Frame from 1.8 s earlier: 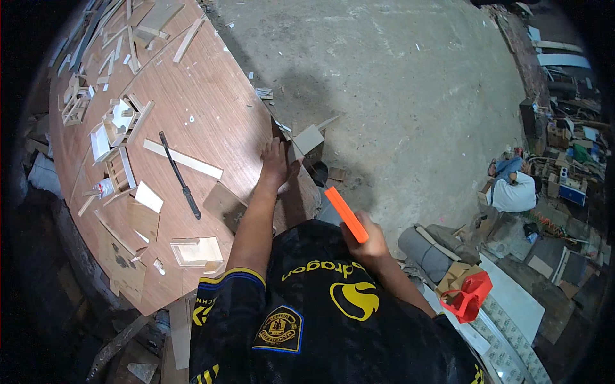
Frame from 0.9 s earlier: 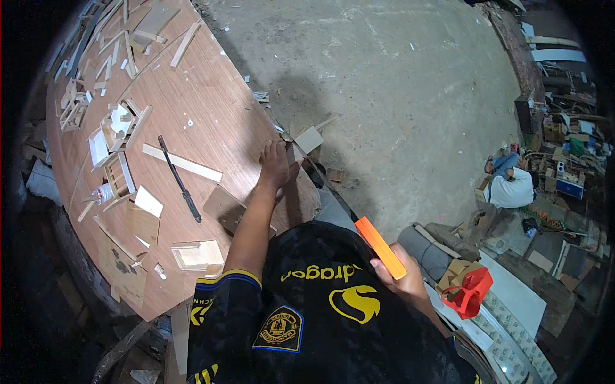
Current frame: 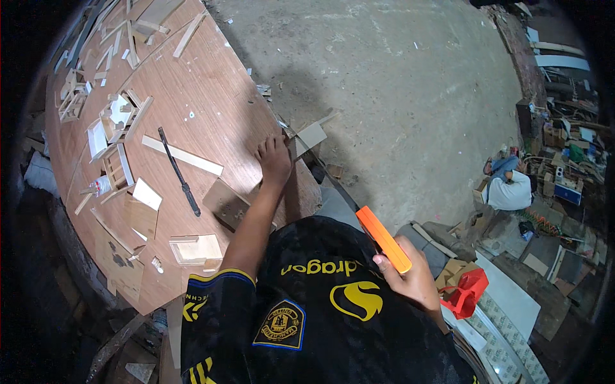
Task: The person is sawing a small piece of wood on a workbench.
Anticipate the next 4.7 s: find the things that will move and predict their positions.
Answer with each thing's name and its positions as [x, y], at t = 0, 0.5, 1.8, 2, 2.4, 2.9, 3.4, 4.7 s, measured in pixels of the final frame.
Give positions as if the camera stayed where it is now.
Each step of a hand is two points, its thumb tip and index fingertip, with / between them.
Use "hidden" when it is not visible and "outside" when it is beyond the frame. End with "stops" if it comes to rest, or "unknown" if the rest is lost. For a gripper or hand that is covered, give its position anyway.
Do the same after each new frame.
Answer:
hand saw with orange handle: [361, 212] [362, 211] [319, 156] stops
left hand: [285, 146]/[281, 139] [290, 138]/[283, 139] [285, 140]/[281, 138] [284, 142]/[282, 139] [279, 138]/[278, 139] [273, 129]/[270, 125] [275, 133]/[270, 119] [301, 159]/[282, 144]
right hand: [376, 258]/[386, 250] [380, 258]/[390, 251] [334, 187]/[336, 182] [336, 184]/[337, 186] [328, 188]/[333, 187] stops

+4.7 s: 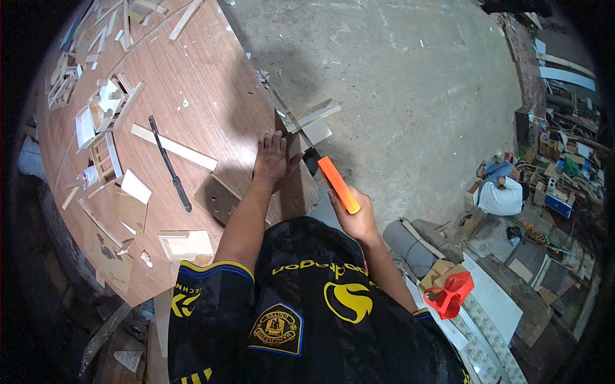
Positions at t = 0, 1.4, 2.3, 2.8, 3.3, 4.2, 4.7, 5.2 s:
hand saw with orange handle: [321, 158] [387, 207] [338, 181] [337, 182] [335, 185] [325, 176] [320, 159] [320, 157]
left hand: [300, 154]/[281, 137] [302, 153]/[290, 133] [300, 154]/[286, 136] [293, 142]/[284, 133] [278, 129]/[275, 127] [286, 131]/[271, 119] stops
right hand: [330, 194]/[335, 193] [403, 288]/[407, 285] [352, 217]/[356, 219] [349, 219]/[354, 220] [346, 221]/[351, 222] [335, 219]/[343, 213] [332, 202]/[338, 198] [327, 196]/[334, 192]

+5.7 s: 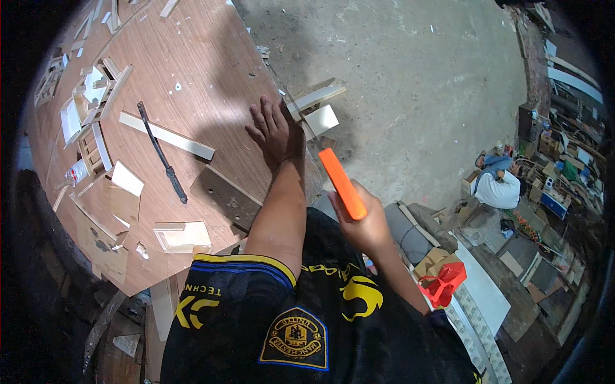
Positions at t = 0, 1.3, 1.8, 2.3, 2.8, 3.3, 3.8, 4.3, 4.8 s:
left hand: [292, 115]/[278, 102] [291, 116]/[276, 104] [297, 114]/[278, 102] [290, 116]/[275, 104] [280, 106]/[272, 105] [285, 112]/[273, 107] [282, 111]/[275, 105] stops
right hand: [331, 201]/[338, 191] [339, 199]/[346, 192] [337, 192]/[344, 186] [341, 197]/[348, 191] [340, 198]/[350, 193] [336, 200]/[345, 197] [334, 203]/[344, 196] [336, 200]/[345, 197] [341, 202]/[349, 198]

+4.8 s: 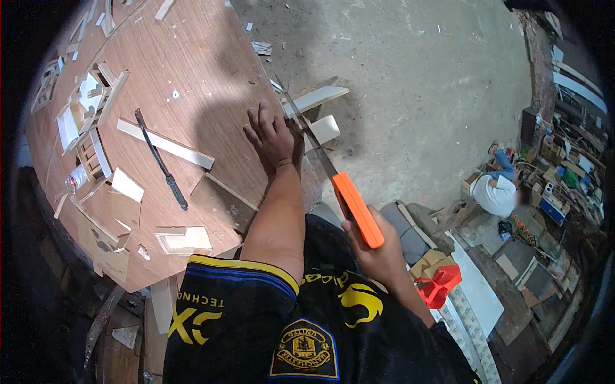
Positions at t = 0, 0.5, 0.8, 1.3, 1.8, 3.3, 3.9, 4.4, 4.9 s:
hand saw with orange handle: [336, 175] [335, 183] [343, 188] [329, 169] [342, 184] [321, 162] [322, 168] [324, 163] [327, 175]
right hand: [342, 220]/[350, 215] [343, 233]/[351, 223] [347, 235]/[355, 226] [342, 221]/[349, 211] [348, 231]/[351, 214] [325, 212]/[330, 196] [330, 216]/[336, 207] [331, 210]/[335, 196] [334, 218]/[340, 215]

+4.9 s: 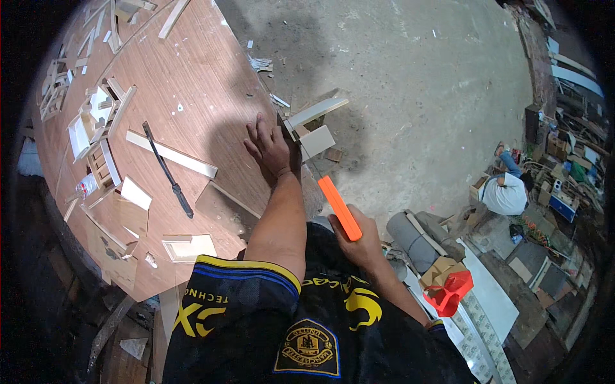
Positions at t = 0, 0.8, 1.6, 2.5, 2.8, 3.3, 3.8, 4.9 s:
hand saw with orange handle: [323, 179] [324, 180] [333, 190] [337, 198] [344, 215] [346, 221] [352, 226] [343, 194]
right hand: [331, 220]/[338, 218] [333, 227]/[339, 221] [343, 238]/[346, 226] [347, 243]/[351, 230] [354, 257]/[357, 242] [353, 267]/[357, 246] [357, 270]/[360, 252] [350, 240]/[355, 229]

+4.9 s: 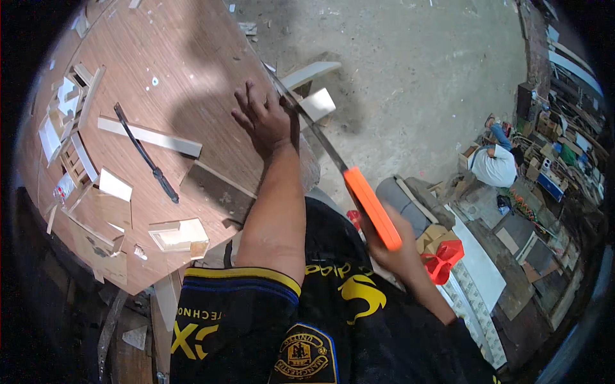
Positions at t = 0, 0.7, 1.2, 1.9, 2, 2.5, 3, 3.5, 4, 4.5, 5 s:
hand saw with orange handle: [347, 170] [312, 132] [327, 144] [362, 192] [361, 192] [347, 166] [350, 176] [344, 172] [354, 191] [330, 155] [329, 156]
right hand: [356, 221]/[361, 208] [331, 181]/[335, 170] [346, 196]/[350, 187] [374, 269]/[389, 244] [382, 263]/[386, 253] [367, 225]/[379, 217] [363, 233]/[371, 221] [365, 227]/[373, 225] [359, 237]/[366, 239] [337, 208]/[346, 209] [336, 204]/[342, 203]

